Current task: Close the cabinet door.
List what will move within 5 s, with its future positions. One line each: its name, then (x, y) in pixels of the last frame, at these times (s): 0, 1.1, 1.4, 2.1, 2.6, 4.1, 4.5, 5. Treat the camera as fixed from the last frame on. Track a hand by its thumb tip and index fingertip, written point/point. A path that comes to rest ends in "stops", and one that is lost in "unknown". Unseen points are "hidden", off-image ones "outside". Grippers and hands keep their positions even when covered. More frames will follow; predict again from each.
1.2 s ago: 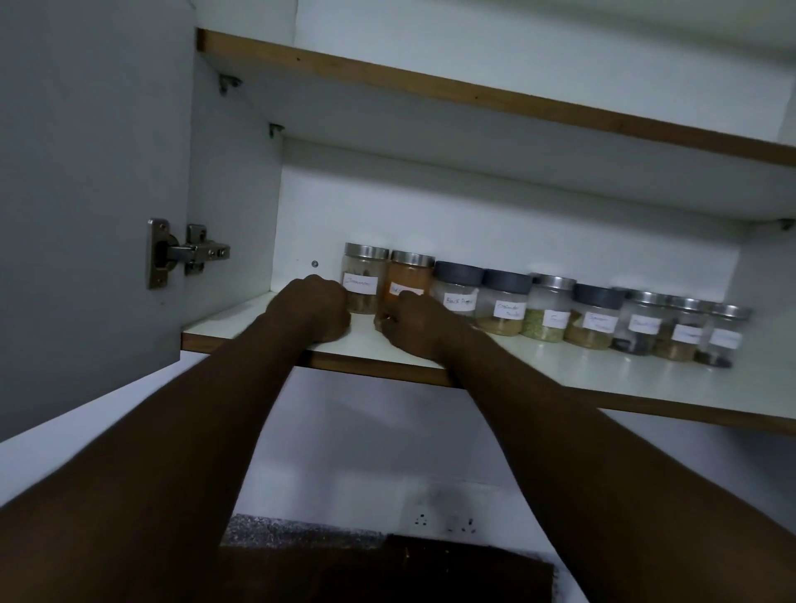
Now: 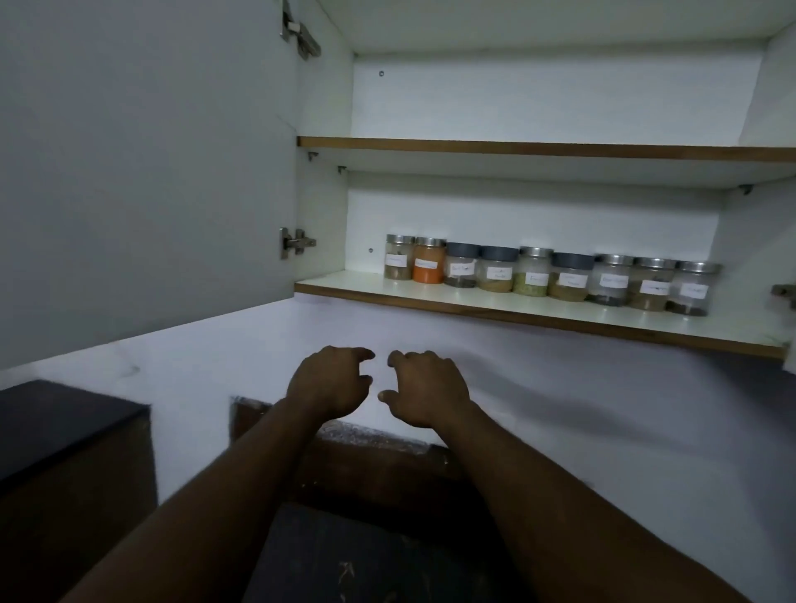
wood-grain cabinet door with white inner face: (143, 168) (91, 55) (97, 67) (319, 103) (389, 146) (344, 177) (483, 197) (483, 197)
left hand: (371, 373)/(373, 347) outside outside (384, 315)/(365, 277) (422, 331)/(423, 269) (460, 334)/(469, 281) outside outside
right hand: (379, 390)/(393, 360) outside outside (428, 323)/(406, 282) (472, 318)/(474, 266) (538, 365)/(557, 321) outside outside

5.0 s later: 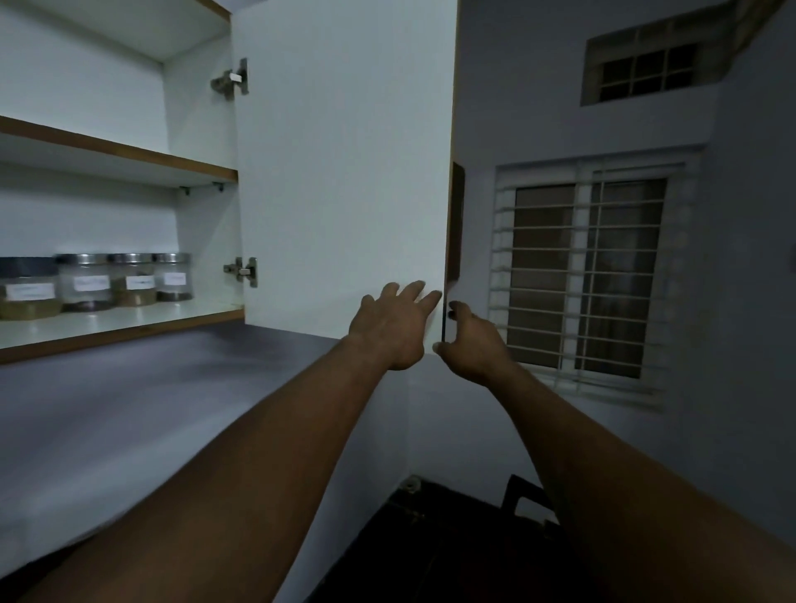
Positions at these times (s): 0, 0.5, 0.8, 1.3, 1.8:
wood-grain cabinet door with white inner face: (346, 172) (342, 176) (302, 161) (128, 136) (70, 129)
left hand: (410, 346)/(433, 287) (368, 310)/(407, 245) (368, 256)/(349, 183) (119, 264)/(87, 169) outside
right hand: (433, 349)/(449, 309) (432, 301)/(425, 318) (368, 287)/(368, 325) (120, 328)/(167, 305) outside

